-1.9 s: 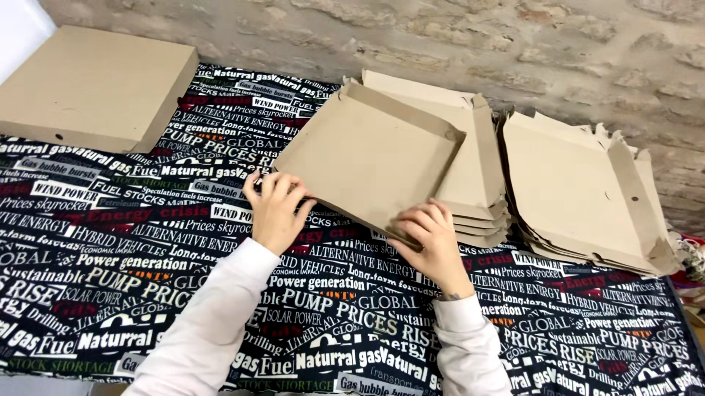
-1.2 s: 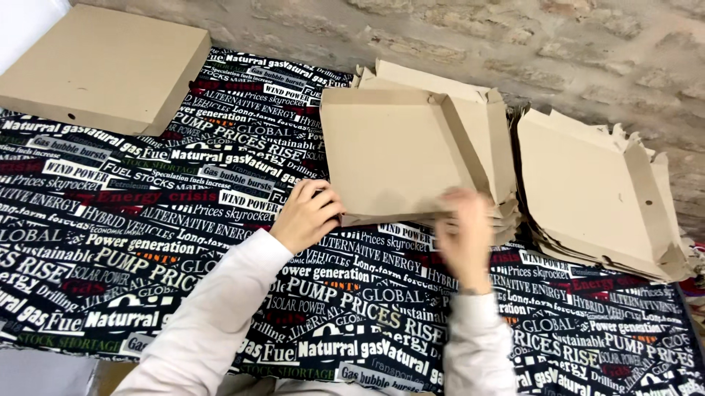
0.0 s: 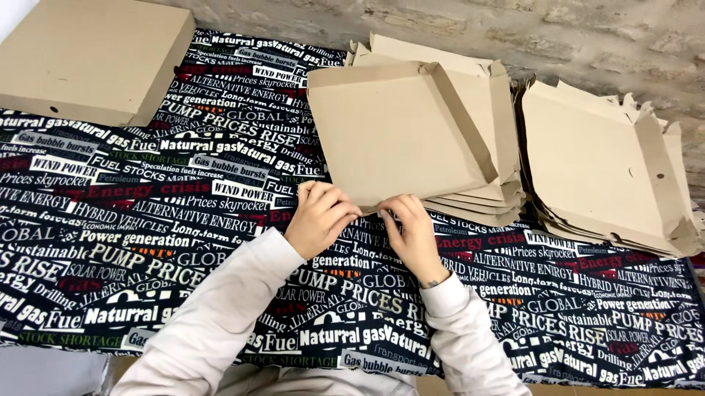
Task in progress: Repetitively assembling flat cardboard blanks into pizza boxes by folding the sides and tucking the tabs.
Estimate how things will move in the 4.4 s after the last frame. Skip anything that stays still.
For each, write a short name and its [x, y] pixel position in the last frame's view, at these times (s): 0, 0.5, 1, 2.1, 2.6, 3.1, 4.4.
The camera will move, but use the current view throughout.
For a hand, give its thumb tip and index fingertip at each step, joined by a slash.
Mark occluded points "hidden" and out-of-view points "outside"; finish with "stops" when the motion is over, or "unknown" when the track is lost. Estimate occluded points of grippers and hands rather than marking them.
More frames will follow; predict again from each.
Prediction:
brown cardboard pizza box base: [397, 139] [414, 131] [405, 138] [420, 150] [422, 151] [424, 152] [409, 137]
left hand: [357, 215]/[355, 213] [343, 206]/[349, 188] [304, 181]/[308, 175] [357, 217]/[357, 214] [358, 216]/[358, 214] [361, 222]/[363, 221] [307, 186]/[307, 182]
right hand: [380, 215]/[376, 215] [428, 206]/[422, 213] [479, 191]/[498, 202] [375, 224]/[374, 221] [376, 224]/[375, 222] [374, 232]/[375, 221] [486, 191]/[494, 193]

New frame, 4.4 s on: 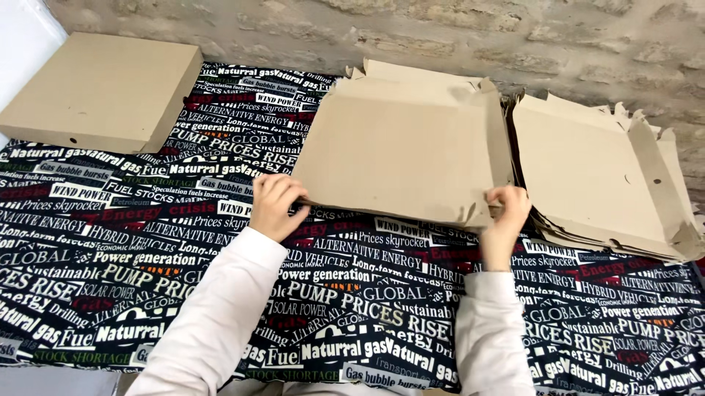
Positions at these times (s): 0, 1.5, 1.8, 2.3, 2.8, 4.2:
brown cardboard pizza box base: [402, 152] [408, 161] [408, 167] [432, 157] [426, 148] [416, 88]
cardboard pizza box lid with hole: [101, 89] [101, 89] [101, 89] [101, 89] [101, 89] [346, 120]
left hand: [307, 202]/[307, 197] [331, 204]/[334, 213] [335, 215]/[330, 188] [335, 209]/[330, 182] [154, 161]/[151, 165] [257, 208]/[254, 169]
right hand: [480, 200]/[487, 202] [403, 219]/[396, 223] [405, 225]/[393, 230] [414, 202]/[407, 204] [379, 211]/[384, 204] [492, 173]/[474, 173]

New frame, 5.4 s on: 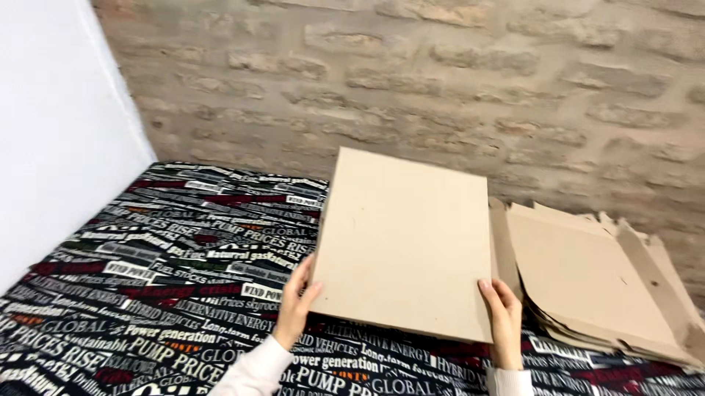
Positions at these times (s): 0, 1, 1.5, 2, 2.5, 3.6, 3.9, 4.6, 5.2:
cardboard pizza box lid with hole: [404, 242] [413, 249] [420, 251] [418, 258] [421, 258] [425, 259] [426, 257] [388, 274] [409, 248]
left hand: [320, 282]/[313, 253] [336, 257]/[332, 221] [350, 294]/[353, 264] [379, 315]/[370, 298] [369, 303]/[369, 301] [365, 303]/[363, 302] [364, 311]/[375, 318] [308, 256]/[292, 232] [324, 272]/[326, 259]
right hand: [482, 282]/[480, 282] [513, 282]/[491, 240] [398, 304]/[399, 285] [386, 293]/[380, 290] [387, 296]/[380, 296] [403, 297]/[397, 303] [416, 296]/[407, 308] [414, 348]/[418, 357] [490, 275]/[495, 283]

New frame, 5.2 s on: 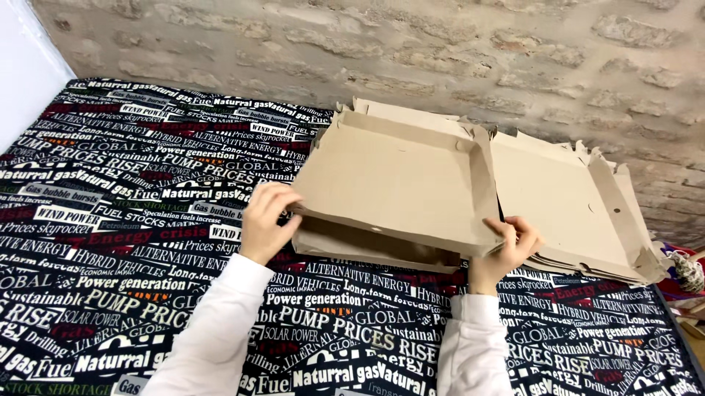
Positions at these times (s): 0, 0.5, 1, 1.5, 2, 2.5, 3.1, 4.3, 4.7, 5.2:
cardboard pizza box lid with hole: [394, 181] [408, 182] [417, 189] [412, 185] [412, 186] [413, 184] [414, 200] [380, 172] [398, 180] [405, 180]
left hand: [302, 210]/[305, 197] [333, 226]/[331, 215] [357, 249]/[363, 240] [354, 245]/[356, 233] [353, 243]/[353, 241] [346, 233]/[345, 236] [337, 225]/[335, 217] [265, 201]/[230, 155] [322, 229]/[315, 180] [350, 248]/[343, 205]
right hand: [481, 210]/[485, 218] [553, 241]/[562, 235] [373, 247]/[368, 229] [375, 242]/[373, 242] [372, 243]/[370, 244] [371, 245]/[375, 243] [391, 246]/[381, 260] [455, 230]/[454, 242] [480, 220]/[488, 226] [402, 249]/[401, 239]

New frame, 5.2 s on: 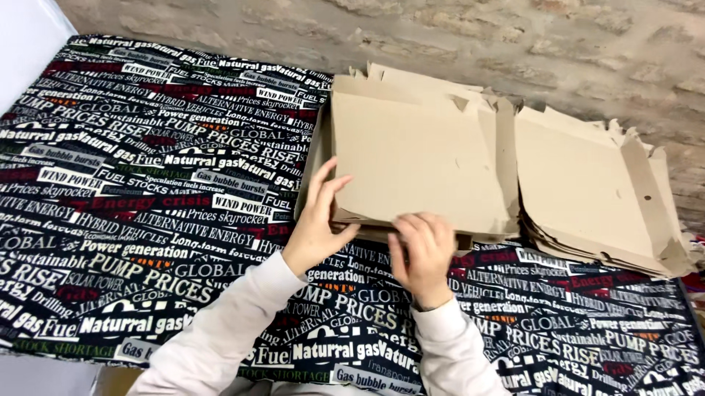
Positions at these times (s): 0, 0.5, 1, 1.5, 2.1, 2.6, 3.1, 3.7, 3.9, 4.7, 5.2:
cardboard pizza box lid with hole: [419, 156] [422, 160] [425, 163] [426, 162] [425, 172] [432, 191] [397, 192] [410, 154] [418, 161] stops
left hand: [356, 226]/[350, 180] [365, 224]/[365, 208] [360, 224]/[354, 224] [362, 223]/[360, 223] [350, 213]/[351, 215] [326, 198]/[320, 162] [288, 181]/[283, 144] [297, 193]/[289, 141] [323, 209]/[322, 160] [355, 216]/[339, 166] [353, 215]/[350, 189]
right hand: [411, 230]/[411, 220] [387, 221]/[382, 221] [379, 223]/[376, 225] [375, 225]/[378, 225] [401, 219]/[393, 233] [382, 242]/[380, 253] [379, 273]/[376, 280] [494, 201]/[494, 221] [504, 205]/[509, 223] [373, 233]/[375, 214] [388, 223]/[383, 222]

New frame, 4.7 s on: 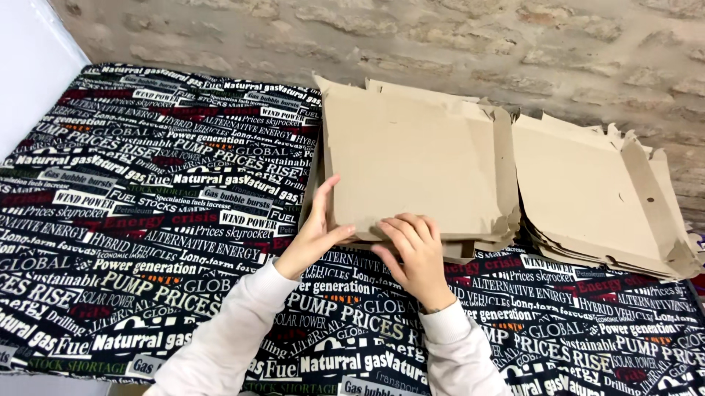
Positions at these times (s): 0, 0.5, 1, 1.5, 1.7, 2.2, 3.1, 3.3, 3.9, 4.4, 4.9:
cardboard pizza box lid with hole: [416, 165] [417, 168] [423, 173] [423, 172] [423, 171] [419, 171] [412, 163] [444, 142] [446, 162] [590, 165] [603, 196]
left hand: [355, 227]/[338, 179] [353, 226]/[349, 201] [355, 234]/[356, 228] [360, 236]/[356, 236] [360, 236]/[356, 236] [350, 223]/[349, 226] [329, 232]/[341, 197] [326, 225]/[339, 196] [311, 212]/[323, 196] [287, 194]/[299, 172] [314, 255]/[321, 219]
right hand: [373, 243]/[374, 224] [387, 233]/[383, 232] [380, 233]/[380, 235] [373, 236]/[373, 236] [373, 236]/[374, 236] [384, 234]/[382, 233] [481, 218]/[490, 210] [505, 221]/[528, 215] [513, 235]/[536, 232] [610, 247]/[617, 238] [603, 243]/[625, 248]

